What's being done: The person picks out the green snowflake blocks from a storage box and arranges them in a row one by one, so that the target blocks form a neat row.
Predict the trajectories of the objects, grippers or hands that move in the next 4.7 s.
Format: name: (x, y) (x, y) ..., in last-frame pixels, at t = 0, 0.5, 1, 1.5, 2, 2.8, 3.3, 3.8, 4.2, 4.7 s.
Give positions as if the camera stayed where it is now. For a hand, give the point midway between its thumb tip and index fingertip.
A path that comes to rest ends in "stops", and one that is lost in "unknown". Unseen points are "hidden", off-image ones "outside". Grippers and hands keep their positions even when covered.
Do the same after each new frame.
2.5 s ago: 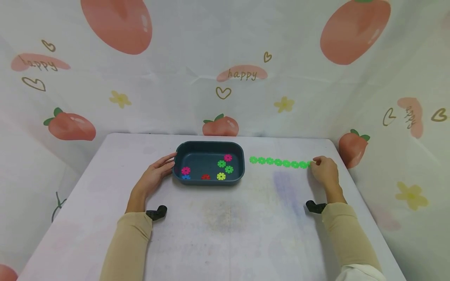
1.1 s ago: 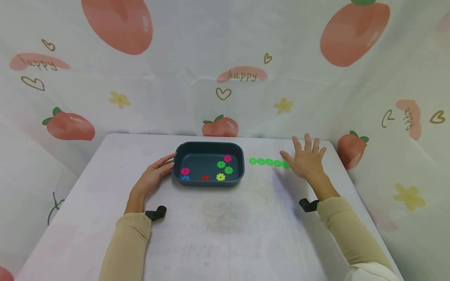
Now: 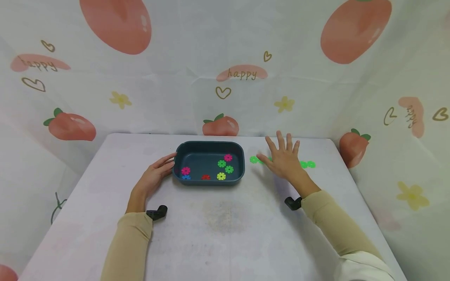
green snowflake block: (221, 164) (221, 164) (221, 164) (221, 164) (221, 164) (219, 163) (213, 164) (211, 163) stops

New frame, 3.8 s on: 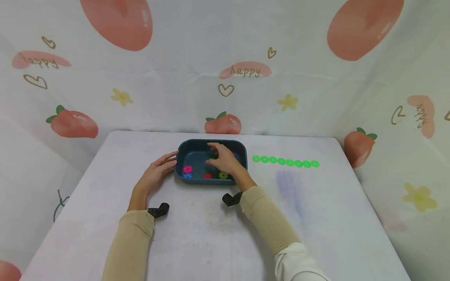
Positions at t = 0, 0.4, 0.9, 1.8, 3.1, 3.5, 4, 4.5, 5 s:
green snowflake block: (213, 162) (212, 161) (211, 164) (210, 158) (231, 153) (240, 152) (253, 157) (268, 161) (286, 160)
right hand: (204, 154) (206, 158) (206, 163) (206, 158) (229, 151) (238, 150) (253, 155) (268, 160) (287, 159)

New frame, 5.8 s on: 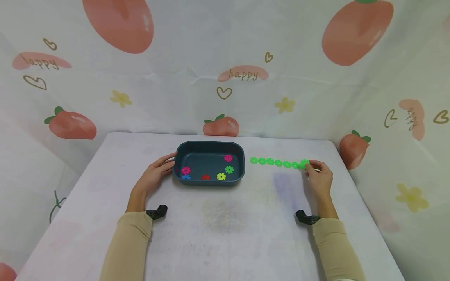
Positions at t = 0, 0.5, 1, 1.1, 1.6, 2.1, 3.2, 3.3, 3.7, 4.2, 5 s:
green snowflake block: (305, 163) (320, 164) stops
right hand: (308, 163) (324, 164) (326, 165) (325, 165) (324, 165) (324, 162) (301, 148) (298, 146) (287, 144) (274, 144) (252, 148)

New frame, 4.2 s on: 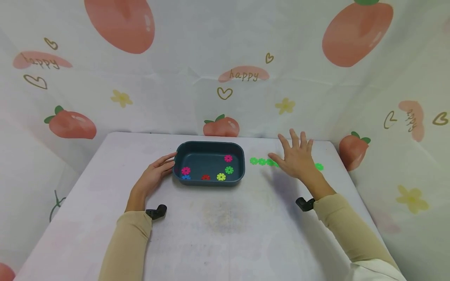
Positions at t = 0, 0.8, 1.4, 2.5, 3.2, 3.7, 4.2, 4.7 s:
right hand: (274, 145) (252, 149) (236, 151) (211, 158) (209, 159) (208, 159) (203, 159) (203, 156)

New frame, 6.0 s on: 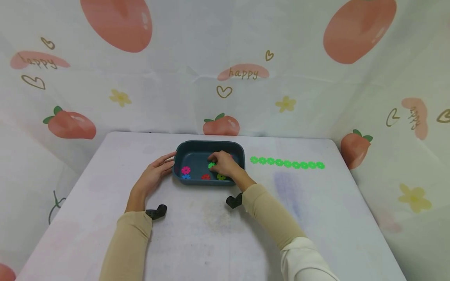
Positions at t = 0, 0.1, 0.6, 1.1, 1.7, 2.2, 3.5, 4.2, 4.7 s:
green snowflake block: (212, 165) (211, 166) (210, 163) (211, 158) (219, 154) (232, 149) (250, 152) (265, 155) (276, 155)
right hand: (206, 165) (206, 166) (204, 166) (205, 160) (214, 155) (228, 149) (248, 150) (264, 153) (275, 153)

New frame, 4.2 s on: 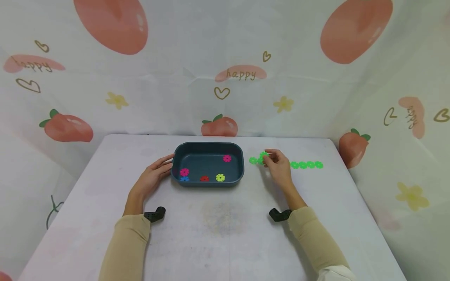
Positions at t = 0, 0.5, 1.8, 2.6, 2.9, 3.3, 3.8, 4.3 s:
green snowflake block: (264, 156) (274, 156) (302, 155) (319, 156) (323, 159) (329, 162) stops
right hand: (263, 154) (274, 154) (303, 153) (321, 155) (326, 158) (333, 161) (333, 164) (332, 166)

